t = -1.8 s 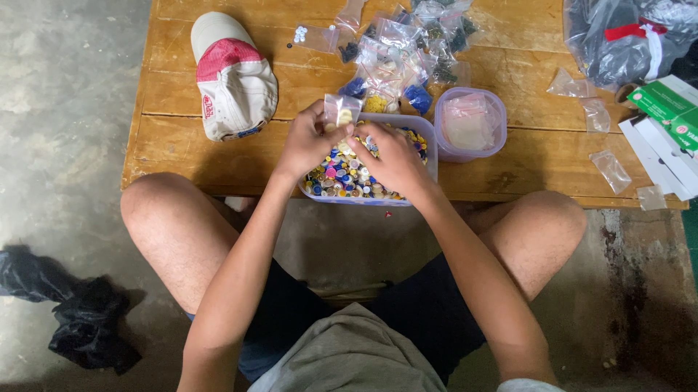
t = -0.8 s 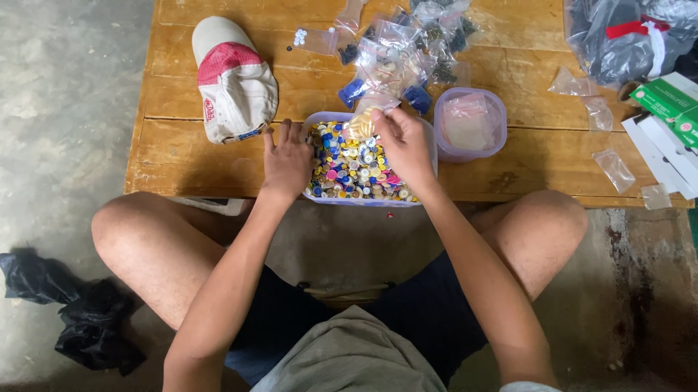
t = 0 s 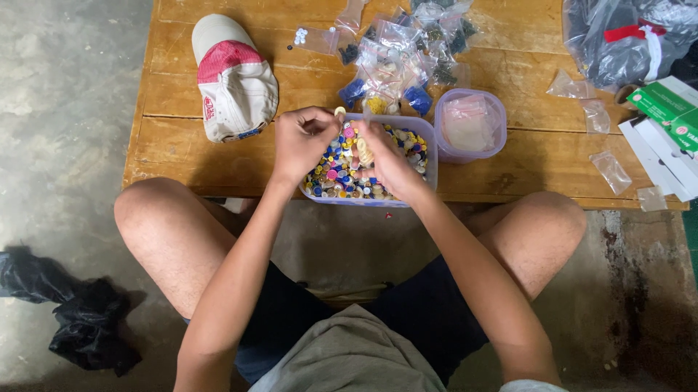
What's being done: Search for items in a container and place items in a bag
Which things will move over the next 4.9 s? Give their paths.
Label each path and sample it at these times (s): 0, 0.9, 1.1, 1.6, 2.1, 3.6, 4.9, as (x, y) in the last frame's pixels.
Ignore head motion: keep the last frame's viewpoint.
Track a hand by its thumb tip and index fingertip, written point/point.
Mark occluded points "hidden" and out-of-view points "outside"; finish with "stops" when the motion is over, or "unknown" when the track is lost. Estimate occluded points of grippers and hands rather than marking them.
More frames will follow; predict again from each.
small clear bag of cream buttons: (364, 149) (366, 131) (369, 131) (317, 111) (328, 115) (335, 120) (348, 140)
left hand: (341, 124)/(343, 123) (347, 116)/(358, 102) (362, 134)/(366, 123) (303, 91)/(322, 93) (338, 111)/(338, 107) (346, 120)/(347, 117) (368, 152)/(358, 142)
right hand: (363, 121)/(350, 129) (356, 142)/(362, 125) (357, 141)/(366, 126) (366, 151)/(376, 135) (359, 156)/(352, 147) (377, 147)/(372, 151) (365, 129)/(357, 119)

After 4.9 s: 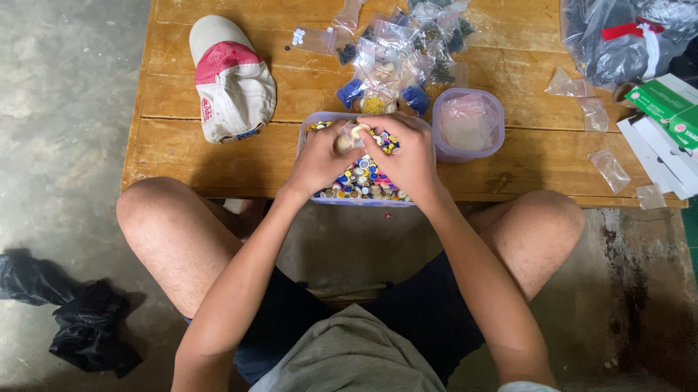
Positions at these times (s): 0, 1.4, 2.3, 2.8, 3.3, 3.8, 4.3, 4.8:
small clear bag of cream buttons: (347, 139) (342, 130) (344, 131) (342, 130) (351, 144) (358, 149) (365, 140) (367, 87)
cream button: hidden hidden (379, 178) (378, 156) (365, 142) hidden hidden hidden
left hand: (367, 151)/(357, 141) (360, 129)/(350, 125) (362, 134)/(352, 125) (360, 135)/(351, 124) (365, 158)/(358, 140) (372, 159)/(370, 149) (370, 151)/(376, 133) (360, 147)/(356, 139)
right hand: (364, 129)/(355, 119) (388, 177)/(390, 181) (375, 189)/(377, 191) (375, 167)/(370, 161) (368, 141)/(366, 133) (367, 139)/(364, 140) (375, 138)/(373, 131) (379, 78)/(382, 69)

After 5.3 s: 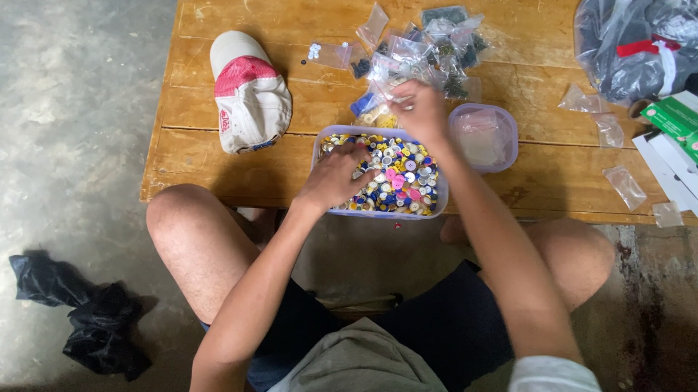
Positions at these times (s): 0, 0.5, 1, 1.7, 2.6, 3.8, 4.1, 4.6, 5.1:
small clear zip bag: hidden hidden (471, 123) (386, 143) (380, 159) (391, 126) (368, 166) (368, 149) (376, 150)
left hand: (375, 172)/(371, 162) (377, 189)/(373, 170) (376, 187)/(373, 175) (380, 136)/(381, 130) (377, 151)/(380, 152) (373, 129)/(370, 122) (387, 139)/(393, 147) (391, 155)/(392, 131) (392, 166)/(396, 127)
right hand: (389, 104)/(392, 91) (466, 141)/(471, 120) (470, 138)/(466, 136) (397, 144)/(398, 133) (396, 157)/(395, 151) (415, 124)/(412, 119) (388, 166)/(383, 155) (398, 156)/(378, 151) (388, 154)/(383, 144)

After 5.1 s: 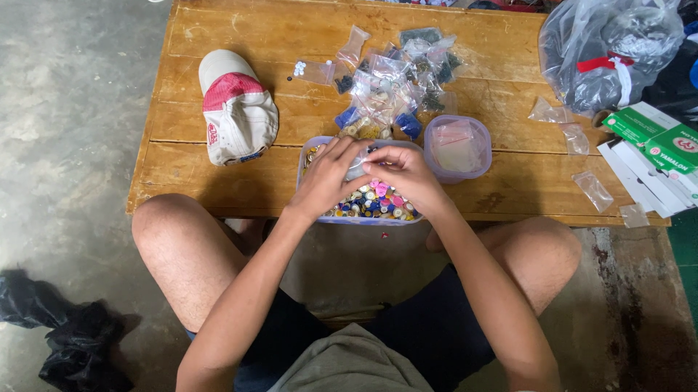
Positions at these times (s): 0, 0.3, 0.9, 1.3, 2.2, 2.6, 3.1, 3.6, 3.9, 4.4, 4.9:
small clear zip bag: (358, 164) (357, 168) (354, 164) (344, 174) (347, 157) (341, 151) (339, 168) (346, 167) (339, 163) (341, 167) (344, 159)
left hand: (373, 179)/(375, 142) (369, 177)/(373, 149) (363, 174)/(362, 151) (357, 186)/(346, 175) (361, 160)/(359, 152) (358, 154)/(353, 148) (350, 170)/(336, 162) (361, 157)/(357, 165) (355, 158)/(336, 154) (353, 170)/(337, 167) (355, 157)/(342, 157)
right hand: (369, 167)/(364, 159) (368, 168)/(369, 159) (370, 162)/(365, 147) (385, 183)/(388, 172) (366, 174)/(367, 154) (378, 161)/(370, 151) (377, 186)/(371, 176) (384, 193)/(384, 188) (362, 184)/(350, 176) (386, 200)/(380, 202) (368, 186)/(359, 178)

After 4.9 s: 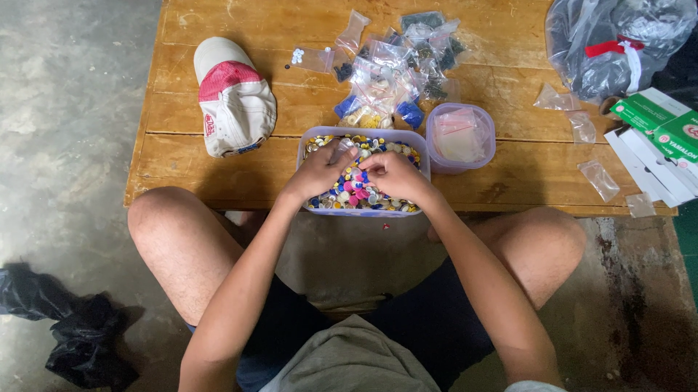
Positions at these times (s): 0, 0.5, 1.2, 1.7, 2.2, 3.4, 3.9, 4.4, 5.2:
left hand: (355, 147)/(342, 147) (356, 152)/(339, 142) (348, 162)/(344, 146) (352, 155)/(344, 145) (351, 159)/(343, 148) (357, 167)/(355, 142) (363, 169)/(361, 146) (368, 168)/(369, 142) (351, 134)/(354, 137)
right hand: (368, 177)/(360, 168) (371, 164)/(369, 155) (374, 155)/(371, 156) (376, 172)/(369, 169) (372, 183)/(371, 169) (376, 152)/(374, 138) (368, 148)/(360, 139) (365, 150)/(363, 144) (377, 181)/(389, 151)

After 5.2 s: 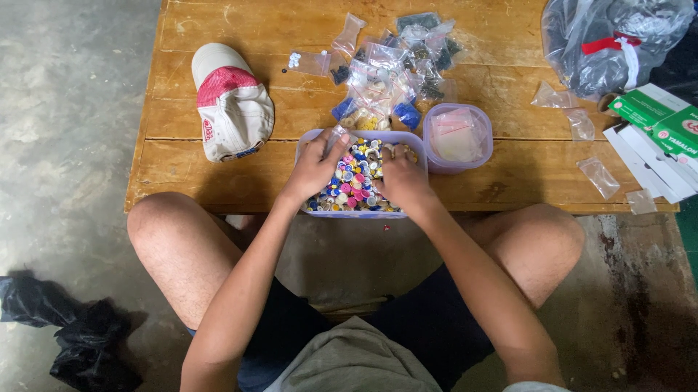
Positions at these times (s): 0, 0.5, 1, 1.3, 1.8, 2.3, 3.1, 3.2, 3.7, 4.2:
small clear zip bag: (336, 139) (334, 141) (340, 145) (344, 150) (345, 154) (346, 157) (347, 160) (348, 160) (343, 144) (333, 151)
left hand: (347, 136)/(350, 139) (349, 138)/(350, 141) (357, 148)/(350, 132) (361, 156)/(358, 137) (359, 161)/(359, 138) (362, 167)/(363, 138) (362, 169)/(362, 140) (361, 170)/(362, 143) (353, 143)/(355, 129) (327, 117)/(349, 131)
right hand: (375, 182)/(386, 152) (378, 170)/(380, 164) (376, 156)/(373, 143) (374, 151)/(368, 138) (378, 151)/(367, 135) (373, 146)/(373, 137) (370, 154)/(366, 144) (373, 155)/(368, 143) (380, 155)/(372, 146) (382, 167)/(376, 164)

